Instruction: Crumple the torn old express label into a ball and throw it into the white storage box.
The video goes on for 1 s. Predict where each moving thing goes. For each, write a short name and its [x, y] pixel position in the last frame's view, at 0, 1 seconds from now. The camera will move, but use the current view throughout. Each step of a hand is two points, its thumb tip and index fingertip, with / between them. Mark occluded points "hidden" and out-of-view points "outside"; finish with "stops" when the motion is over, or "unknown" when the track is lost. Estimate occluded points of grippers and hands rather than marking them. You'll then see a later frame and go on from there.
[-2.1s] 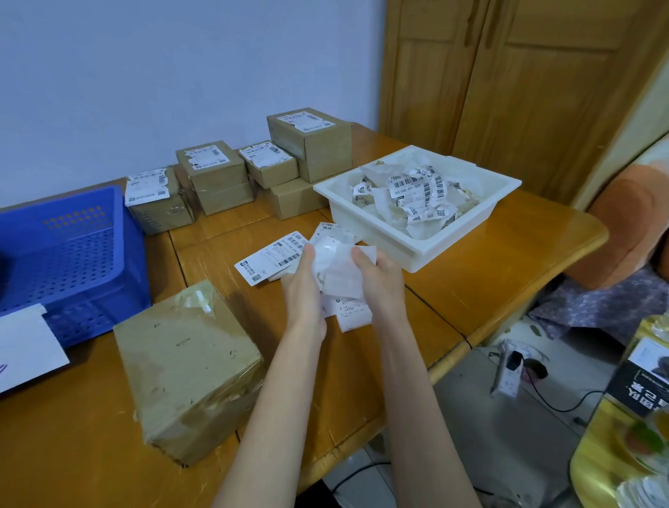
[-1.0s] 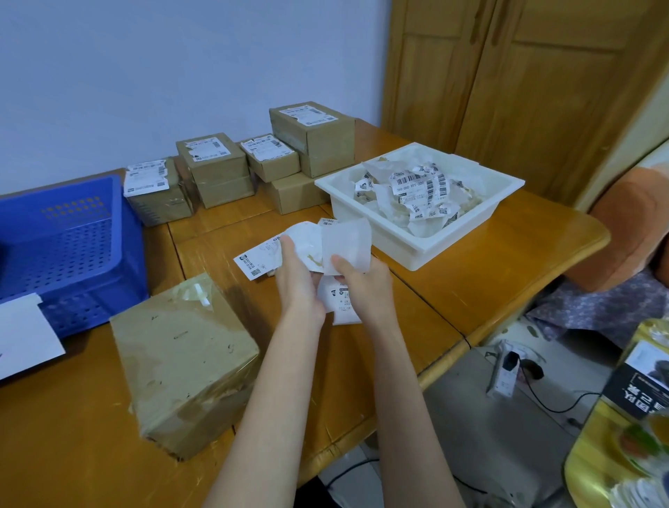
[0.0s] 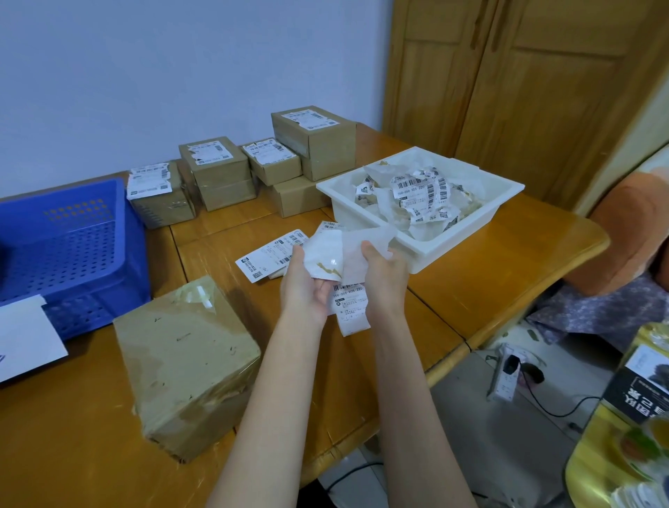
white printed express label: [324, 255] [316, 239]
left hand: [309, 242]/[320, 246] [306, 227]/[314, 234]

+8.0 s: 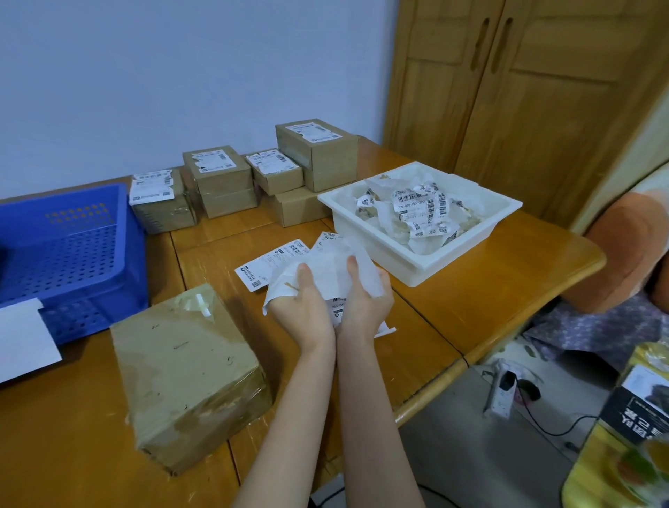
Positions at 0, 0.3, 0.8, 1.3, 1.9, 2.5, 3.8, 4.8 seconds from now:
white printed express label: [314, 274] [312, 276] [306, 274] [299, 273] [292, 276] [281, 263] [319, 264] [321, 271]
translucent label backing paper: [353, 264] [351, 261] [358, 252] [365, 242] [358, 252] [358, 242] hidden hidden

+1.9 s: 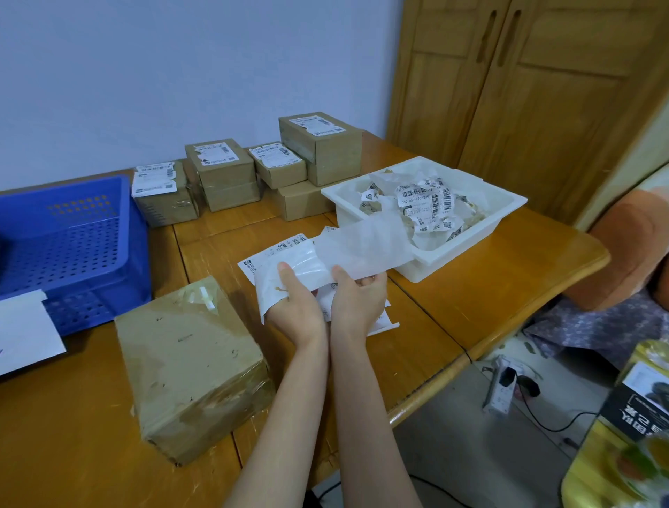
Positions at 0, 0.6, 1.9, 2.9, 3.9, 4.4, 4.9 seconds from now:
white printed express label: [296, 270] [284, 256] [323, 258] [325, 265] [312, 264] [304, 261] [323, 253]
translucent label backing paper: [365, 245] [365, 236] hidden hidden hidden [332, 283] [332, 283]
left hand: [282, 264]/[279, 267] [275, 252]/[283, 260] [310, 250]/[305, 254] [332, 264]/[324, 252] [291, 216]/[302, 234] [273, 230]/[289, 229] [300, 244]/[279, 236]
right hand: [335, 266]/[359, 256] [358, 260]/[357, 262] [326, 258]/[327, 230] [343, 258]/[345, 275] [332, 252]/[340, 259] [340, 248]/[341, 236] [337, 250]/[340, 253]

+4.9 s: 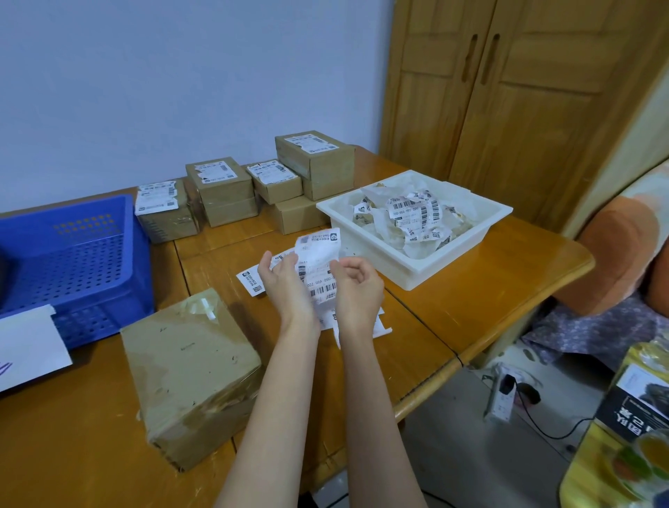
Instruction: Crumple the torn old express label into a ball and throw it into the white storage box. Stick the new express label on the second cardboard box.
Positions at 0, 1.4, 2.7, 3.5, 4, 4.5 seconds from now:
white printed express label: [318, 264] [298, 250] [174, 315] [172, 333] [181, 336] [180, 337]
left hand: [296, 256]/[276, 249] [306, 277]/[293, 278] [154, 312]/[121, 316] [156, 339]/[122, 339] [164, 338]/[125, 333] [168, 340]/[129, 340]
right hand: [331, 261]/[334, 263] [323, 264]/[360, 278] [196, 314]/[207, 341] [192, 331]/[208, 343] [198, 334]/[210, 338] [192, 336]/[211, 337]

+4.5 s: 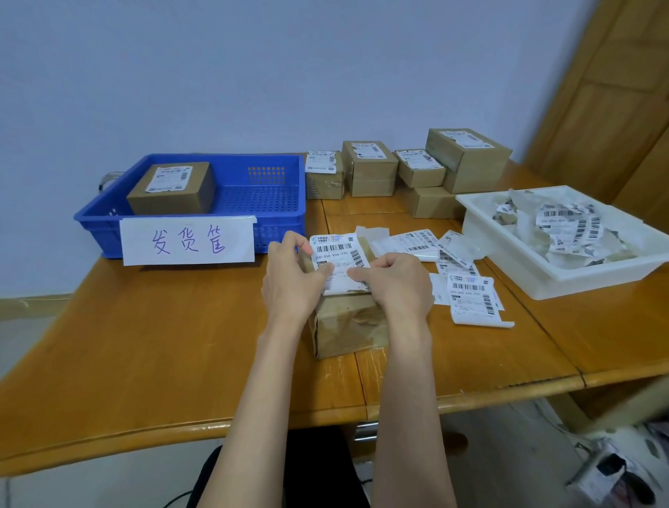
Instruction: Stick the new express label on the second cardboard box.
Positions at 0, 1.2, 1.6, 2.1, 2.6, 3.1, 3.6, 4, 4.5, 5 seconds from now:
left hand: [331, 262]/[310, 252] [336, 267]/[323, 243] [327, 248]/[326, 254] [315, 239]/[318, 248] [322, 241]/[320, 245] [342, 276]/[334, 247] [355, 296]/[336, 248] [349, 315]/[308, 240] [352, 292]/[283, 243] [340, 291]/[307, 254]
right hand: [348, 265]/[362, 271] [343, 243]/[352, 239] [340, 236]/[352, 249] [349, 231]/[356, 253] [342, 254]/[352, 241] [337, 255]/[352, 235] [339, 296]/[350, 258] [342, 309]/[352, 257] [339, 296]/[352, 257] [353, 271]/[346, 260]

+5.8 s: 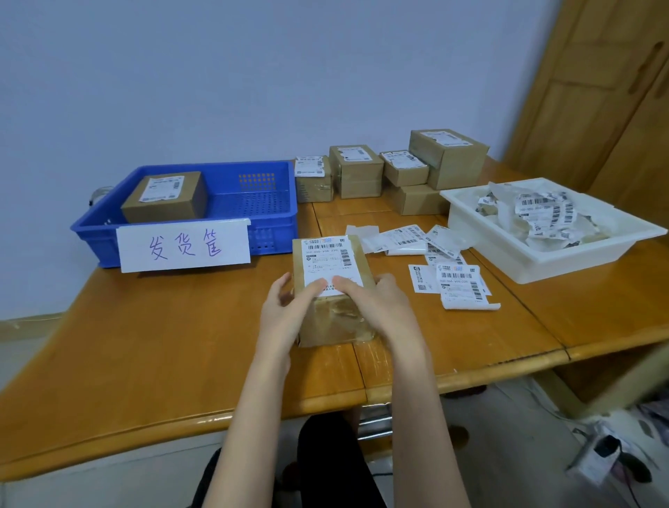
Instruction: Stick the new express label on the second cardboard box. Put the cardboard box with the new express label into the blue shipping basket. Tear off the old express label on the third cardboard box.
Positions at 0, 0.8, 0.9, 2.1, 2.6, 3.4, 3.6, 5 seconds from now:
white printed express label: [330, 264] [237, 145] [231, 151] [216, 178] stops
worn taped cardboard box: [333, 291] [241, 166] [235, 170] [221, 196] stops
large labeled cardboard box: [447, 157] [447, 157] [447, 157] [447, 157] [443, 153] [457, 124] [451, 134] [324, 283]
left hand: [322, 276]/[297, 268] [228, 150]/[216, 161] [223, 155]/[214, 166] [360, 145]/[362, 151] [423, 130]/[397, 147] [457, 112]/[435, 110] [440, 122]/[425, 114] [269, 234]/[269, 240]
right hand: [334, 273]/[364, 277] [236, 143]/[261, 164] [230, 148]/[256, 165] [390, 141]/[406, 157] unknown

